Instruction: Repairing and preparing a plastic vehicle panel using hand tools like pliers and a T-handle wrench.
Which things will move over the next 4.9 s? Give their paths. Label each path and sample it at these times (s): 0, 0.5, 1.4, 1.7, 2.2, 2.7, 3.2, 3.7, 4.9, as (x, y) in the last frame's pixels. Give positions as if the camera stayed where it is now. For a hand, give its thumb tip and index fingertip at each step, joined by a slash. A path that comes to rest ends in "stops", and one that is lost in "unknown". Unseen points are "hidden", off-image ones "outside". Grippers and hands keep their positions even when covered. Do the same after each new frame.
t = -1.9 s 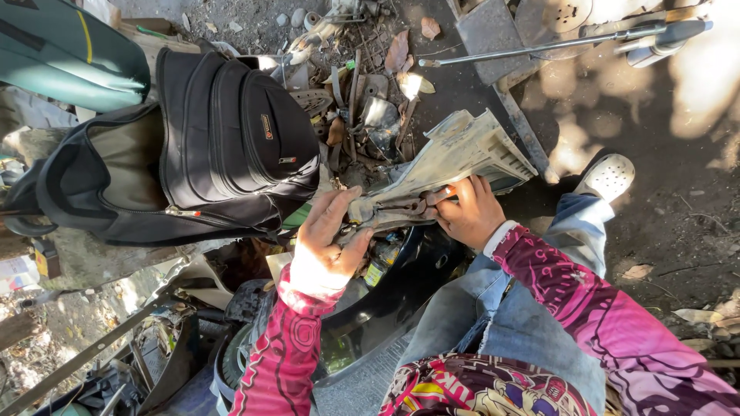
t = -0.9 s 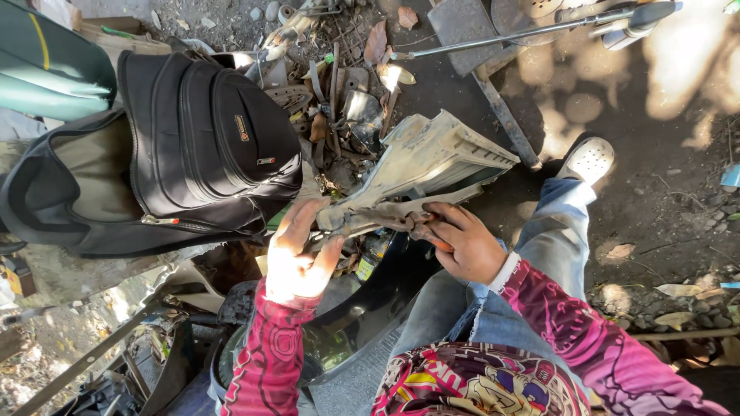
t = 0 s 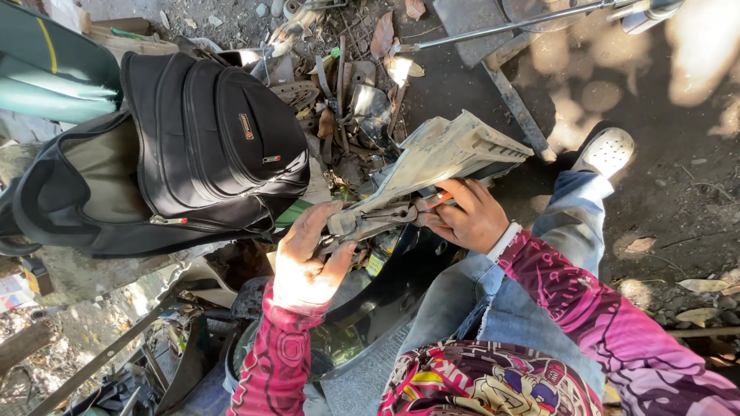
gray plastic vehicle panel: (442, 162) (442, 186) (451, 161) (453, 159) (459, 170) (440, 175) (443, 174) (444, 171) (456, 237)
orange-handled long-nose pliers: (410, 213) (422, 225) (414, 208) (415, 209) (424, 225) (448, 237) (450, 220) (440, 211) (493, 331)
left hand: (348, 246)/(335, 203) (361, 255)/(350, 212) (359, 239)/(344, 197) (362, 241)/(348, 199) (370, 250)/(358, 208) (363, 249)/(349, 209) (379, 249)/(362, 209) (380, 243)/(363, 204) (410, 323)/(395, 290)
right hand: (431, 221)/(441, 208) (437, 243)/(445, 233) (434, 218)/(440, 199) (432, 219)/(445, 206) (437, 241)/(447, 235) (462, 264)/(454, 247) (474, 247)/(481, 227) (475, 229)/(482, 218) (533, 371)/(527, 384)

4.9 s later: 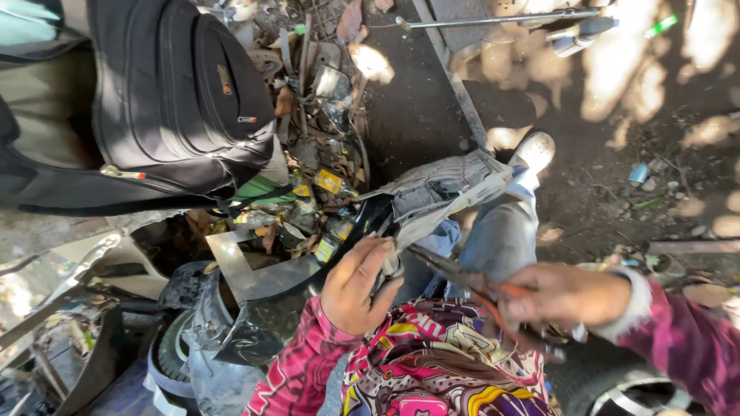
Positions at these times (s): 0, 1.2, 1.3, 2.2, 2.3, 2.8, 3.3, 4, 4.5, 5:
gray plastic vehicle panel: (445, 194) (371, 244) (374, 244) (358, 196) (353, 191) (395, 163) (384, 171) (388, 167) (384, 184) (379, 194)
orange-handled long-nose pliers: (476, 284) (437, 294) (438, 294) (473, 243) (461, 266) (388, 256) (386, 249) (397, 265) (473, 146) (419, 111)
left hand: (399, 281)/(388, 246) (405, 354)/(405, 324) (409, 357)/(411, 328) (349, 269)/(334, 240) (329, 249)/(313, 220) (341, 227)/(332, 200) (350, 230)/(341, 199) (348, 226)/(333, 197) (351, 233)/(339, 210) (344, 233)/(333, 204)
right hand: (516, 313)/(507, 330) (446, 332)/(438, 291) (457, 335)/(442, 295) (494, 320)/(515, 318) (482, 326)/(479, 316) (406, 289)/(395, 304) (396, 282)/(391, 298) (412, 310)/(411, 308) (458, 203)/(464, 166) (427, 164)/(425, 138)

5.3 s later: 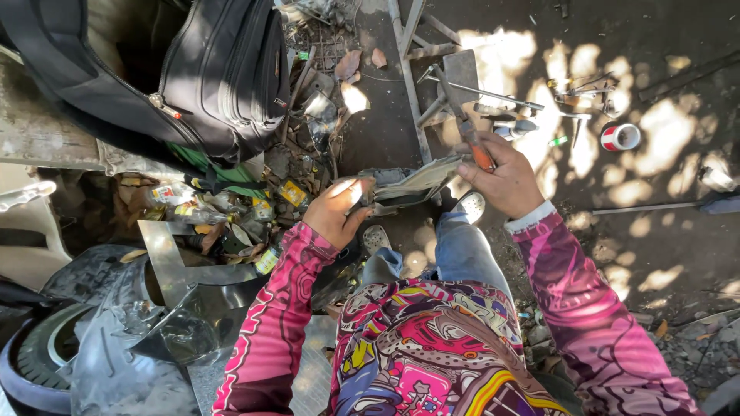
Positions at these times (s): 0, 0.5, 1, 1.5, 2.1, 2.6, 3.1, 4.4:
gray plastic vehicle panel: (414, 185) (413, 180) (424, 180) (395, 210) (379, 204) (357, 207) (372, 202) (507, 227)
orange-handled long-nose pliers: (466, 129) (432, 241) (406, 192) (337, 199) (334, 184) (331, 181) (343, 180) outside
left hand: (367, 212)/(371, 181) (366, 208)/(368, 180) (370, 214)/(370, 195) (369, 216)/(375, 190) (367, 204)/(361, 180) (342, 217)/(340, 216) (374, 212)/(392, 213) (415, 249)/(375, 195)
right hand: (459, 170)/(461, 149) (437, 274)/(435, 266) (418, 236)/(420, 210) (378, 209)/(362, 196) (376, 204)/(363, 186) (376, 199)/(365, 180) (375, 197)/(373, 178) outside

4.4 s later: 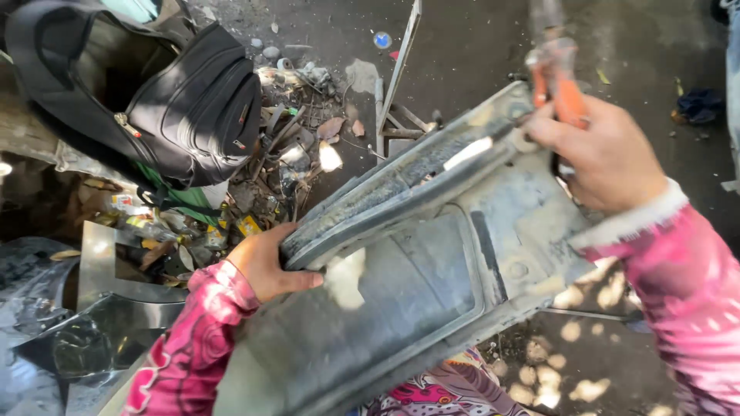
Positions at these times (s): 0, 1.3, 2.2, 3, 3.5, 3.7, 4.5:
gray plastic vehicle panel: (393, 277) (377, 241) (381, 220) (378, 219) (378, 219) (383, 219) (388, 220)
orange-handled long-nose pliers: (553, 64) (428, 138) (440, 144) (431, 146) (440, 142) (474, 135) (436, 233)
left hand: (317, 280)/(300, 225) (334, 208)/(335, 190) (381, 204)/(393, 171) (388, 204)/(387, 173) (389, 204)/(388, 171) (385, 207)/(382, 175) (374, 209)/(370, 175)
right hand: (537, 128)/(535, 136) (428, 159)/(425, 159) (433, 162)/(434, 161) (431, 158)/(427, 155) (451, 155)/(441, 151) (485, 148)/(475, 142) (442, 240)/(447, 239)

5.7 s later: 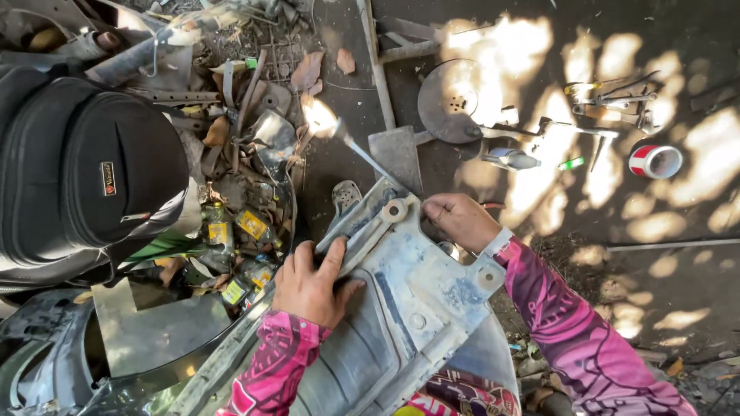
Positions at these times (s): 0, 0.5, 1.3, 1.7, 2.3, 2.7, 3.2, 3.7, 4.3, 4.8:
gray plastic vehicle panel: (370, 324) (369, 295) (369, 272) (372, 269) (377, 266) (370, 267) (378, 252) (380, 262) (383, 266) (377, 264)
metal T-handle wrench: (391, 179) (436, 90) (395, 96) (392, 101) (632, 176) (570, 150) (503, 189) (499, 167) (496, 160) (492, 154)
left hand: (357, 282)/(341, 236) (369, 245)/(357, 200) (373, 225)/(370, 175) (383, 190)/(370, 169) (405, 173)/(371, 150) (398, 178)/(367, 161) (390, 164)/(350, 160) (385, 167)/(367, 164) (347, 171)/(336, 182) (316, 286)/(282, 226)
right hand: (426, 208)/(424, 222) (432, 175)/(440, 159) (407, 157)/(418, 131) (406, 161)/(422, 139) (583, 127)/(547, 126) (538, 193)/(534, 189) (456, 229)/(459, 211) (463, 224)/(459, 213) stops

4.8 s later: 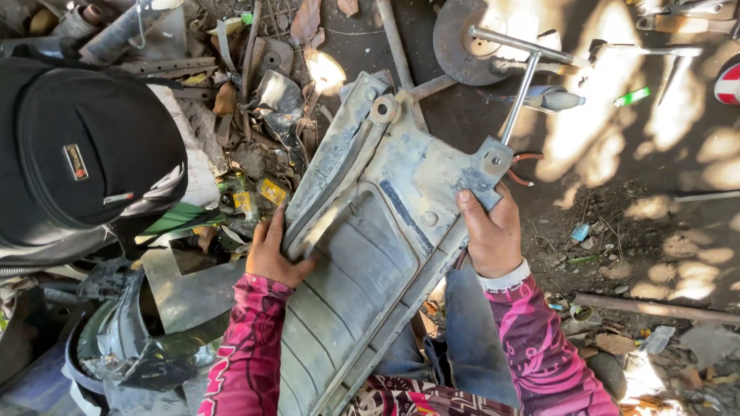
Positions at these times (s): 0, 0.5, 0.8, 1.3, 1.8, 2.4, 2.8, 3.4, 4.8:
gray plastic vehicle panel: (372, 243) (375, 242) (382, 239) (383, 246) (382, 239) (379, 242) (377, 239) (382, 237) (391, 212)
metal T-handle wrench: (517, 102) (514, 97) (521, 93) (512, 98) (512, 91) (517, 86) (517, 83) (568, 104) (617, 137)
left hand: (318, 264)/(278, 204) (321, 265)/(277, 207) (328, 251)/(298, 194) (369, 148)/(359, 132) (376, 169)/(360, 130) (347, 151)/(317, 121) (356, 168)/(361, 155) (371, 179)/(359, 155) (377, 165)/(358, 141)
right hand: (464, 192)/(461, 182) (468, 185)/(464, 166) (479, 184)/(477, 164) (473, 187)/(472, 169) (470, 184)/(469, 169) (473, 181)/(469, 170) (473, 181)/(471, 168) (553, 168)/(517, 163) (601, 164)/(572, 163)

